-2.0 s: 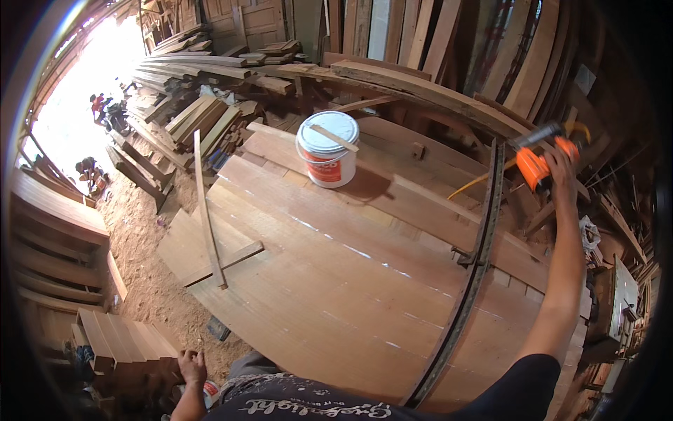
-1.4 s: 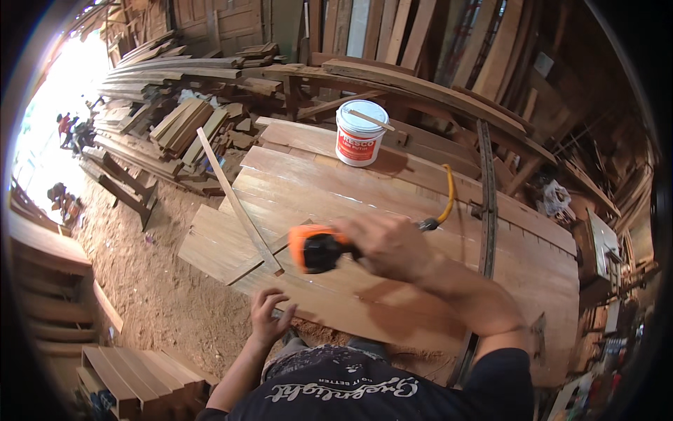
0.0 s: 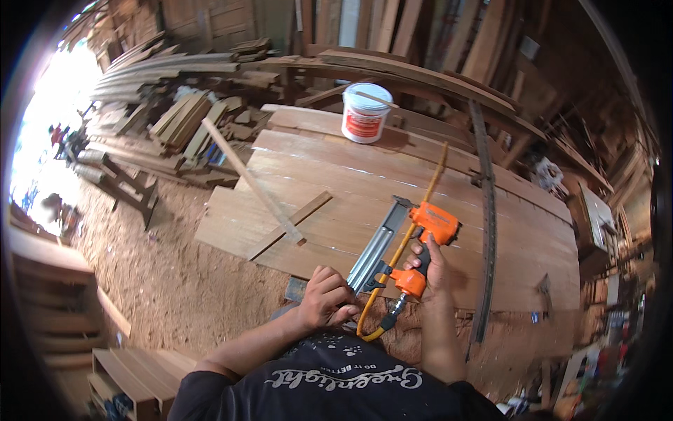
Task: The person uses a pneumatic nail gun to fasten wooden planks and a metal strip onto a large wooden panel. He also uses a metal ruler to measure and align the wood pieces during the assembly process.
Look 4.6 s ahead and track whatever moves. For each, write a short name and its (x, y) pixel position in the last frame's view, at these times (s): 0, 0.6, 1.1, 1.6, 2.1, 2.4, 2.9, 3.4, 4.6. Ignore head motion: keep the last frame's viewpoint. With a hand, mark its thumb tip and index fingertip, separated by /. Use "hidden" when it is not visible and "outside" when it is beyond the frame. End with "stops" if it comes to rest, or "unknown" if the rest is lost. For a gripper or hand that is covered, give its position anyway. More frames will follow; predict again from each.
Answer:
orange pneumatic nail gun: (421, 240) (409, 191) (310, 195) (293, 228) (271, 220) (292, 237) (266, 225) (260, 232) (248, 231)
yellow air hose: (429, 192) (400, 197) (376, 155) (407, 209) (370, 184) (363, 170) (324, 169) (352, 179) (358, 185)
left hand: (361, 310)/(351, 300) (330, 281)/(313, 273) (274, 288)/(279, 276) (228, 246)/(233, 243) (204, 188)/(203, 191) (217, 182)/(216, 185) (230, 168)/(227, 171) (224, 170)/(221, 172) (223, 179)/(224, 179)
right hand: (434, 235)/(424, 237) (405, 202)/(401, 194) (300, 204)/(307, 208) (284, 236)/(302, 231) (259, 226)/(278, 223) (272, 247)/(291, 249) (255, 227)/(273, 228) (248, 234)/(262, 230) (239, 233)/(255, 229)

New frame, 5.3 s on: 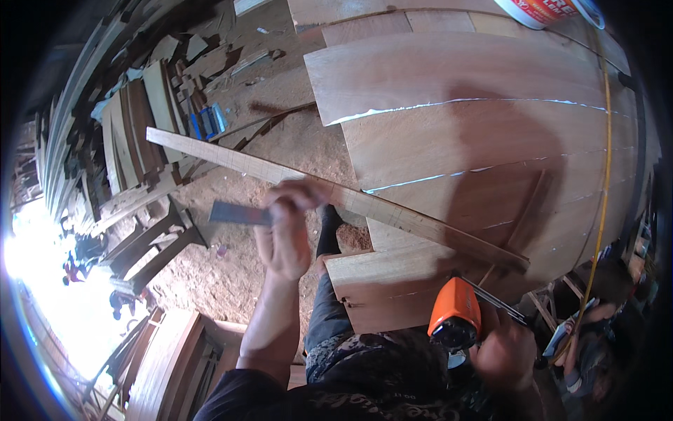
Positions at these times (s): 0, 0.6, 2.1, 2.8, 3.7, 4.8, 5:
orange pneumatic nail gun: (460, 316) (469, 317) (615, 287) (624, 302) (601, 265) (610, 260) (592, 298)
yellow air hose: (607, 179) (609, 174) hidden hidden (641, 265) (653, 210) hidden
gray strip of brad nails: (242, 215) (322, 180) (441, 352) (549, 269) hidden hidden hidden
left hand: (274, 205)/(303, 201) (376, 186)/(410, 170) (436, 367)/(446, 349) (568, 267)/(535, 249) (548, 213)/(506, 192) (400, 362)/(438, 310) (467, 322)/(490, 271)

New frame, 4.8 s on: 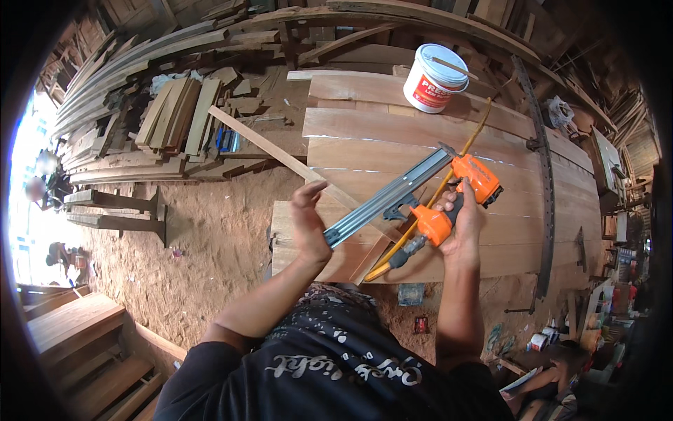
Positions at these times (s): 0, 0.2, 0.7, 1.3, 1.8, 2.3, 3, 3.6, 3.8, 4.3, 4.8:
orange pneumatic nail gun: (452, 192) (431, 197) (397, 252) (386, 264) (385, 261) (386, 265) (385, 263) (386, 246) (374, 166) (336, 126) (342, 128)
yellow air hose: (468, 145) (460, 138) (513, 192) (512, 215) (515, 199) (508, 182) (505, 191) (496, 169) (475, 141) (460, 123) (453, 120)
left hand: (299, 199)/(323, 181) (336, 186)/(353, 177) (316, 190)/(310, 187) (319, 176)/(311, 171) (320, 173)/(312, 165) (321, 135)/(313, 144) (333, 156)/(308, 155) (318, 160)/(304, 147) (299, 186)/(288, 175) stops
right hand: (460, 179)/(448, 188) (441, 189)/(431, 197) (398, 270)/(408, 245) (378, 285)/(390, 262) (377, 282)/(386, 262) (380, 285)/(389, 265) (379, 286)/(389, 264) (394, 264)/(403, 243) (370, 179)/(383, 176) (329, 126)/(345, 135) (335, 133)/(352, 140)

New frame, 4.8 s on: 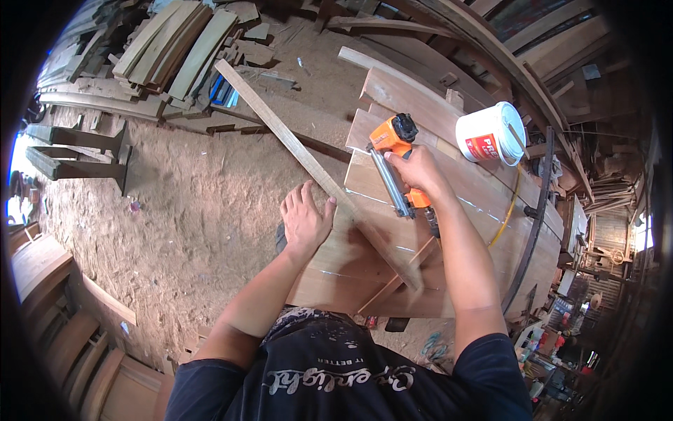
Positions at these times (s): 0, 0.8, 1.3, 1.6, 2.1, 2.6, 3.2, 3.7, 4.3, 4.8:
orange pneumatic nail gun: (395, 153) (399, 118) (453, 152) (449, 153) (443, 177) (457, 189) (465, 190) (467, 166) (484, 185) (482, 209)
yellow air hose: (510, 210) (513, 204) (522, 212) (520, 215) (521, 223) (520, 232) (522, 229) stops
right hand: (388, 157)/(400, 168) (389, 120)/(404, 135) (442, 147)/(452, 163) (442, 149)/(448, 165) (437, 175)/(443, 186) (451, 185)/(454, 197) (461, 187)/(462, 195) (459, 166)/(462, 175) (479, 180)/(481, 195) (478, 206)/(478, 211)

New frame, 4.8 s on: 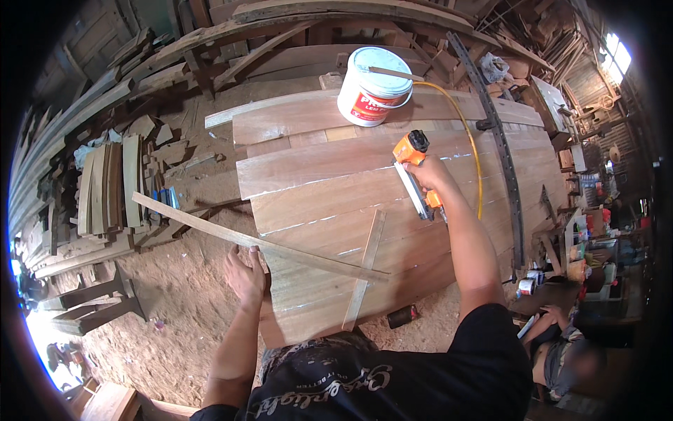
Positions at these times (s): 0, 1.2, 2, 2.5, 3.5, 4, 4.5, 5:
orange pneumatic nail gun: (412, 163) (437, 144) (454, 134) (453, 138) (448, 152) (473, 154) (604, 215) (491, 168)
yellow air hose: (473, 147) (477, 137) (482, 136) (487, 142) (489, 160) (504, 163) (498, 220) (417, 208)
left hand: (254, 249)/(235, 246) (252, 248)/(232, 247) (250, 249)/(232, 249) (248, 249)/(232, 249) (240, 250)/(229, 249) (385, 267)/(396, 276) (471, 214)/(481, 222) (456, 245)/(454, 241)
right hand: (404, 163)/(411, 166) (428, 145)/(435, 153) (444, 131)/(453, 141) (446, 137)/(452, 145) (445, 154)/(454, 153) (471, 149)/(467, 154) (611, 218)/(604, 209) (488, 164)/(488, 172)

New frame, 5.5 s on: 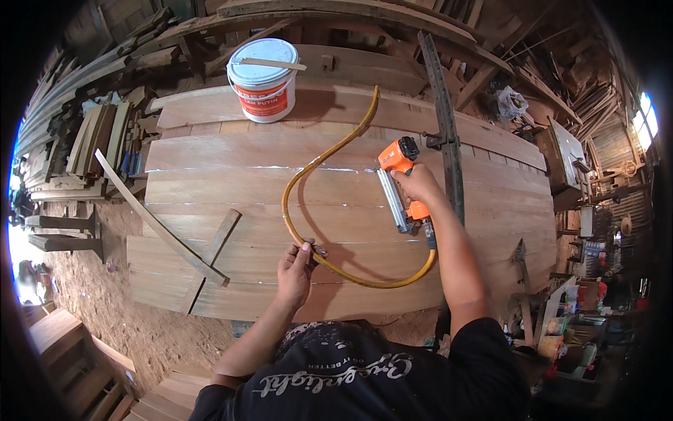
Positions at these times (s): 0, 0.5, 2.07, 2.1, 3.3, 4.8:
orange pneumatic nail gun: (399, 172) (397, 164) (423, 146) (422, 147) (429, 178) (486, 189)
yellow air hose: (286, 210) (292, 212) (297, 197) (297, 199) (307, 195) (363, 193)
left hand: (305, 246)/(312, 243) (314, 253)/(318, 250) (335, 247)/(334, 243) (334, 247)/(334, 243) (338, 255)/(338, 253) (400, 262)/(401, 259)
right hand: (394, 172)/(403, 182) (390, 167)/(399, 173) (415, 146)/(422, 153) (416, 146)/(423, 153) (424, 182)/(434, 180) (483, 186)/(487, 187)

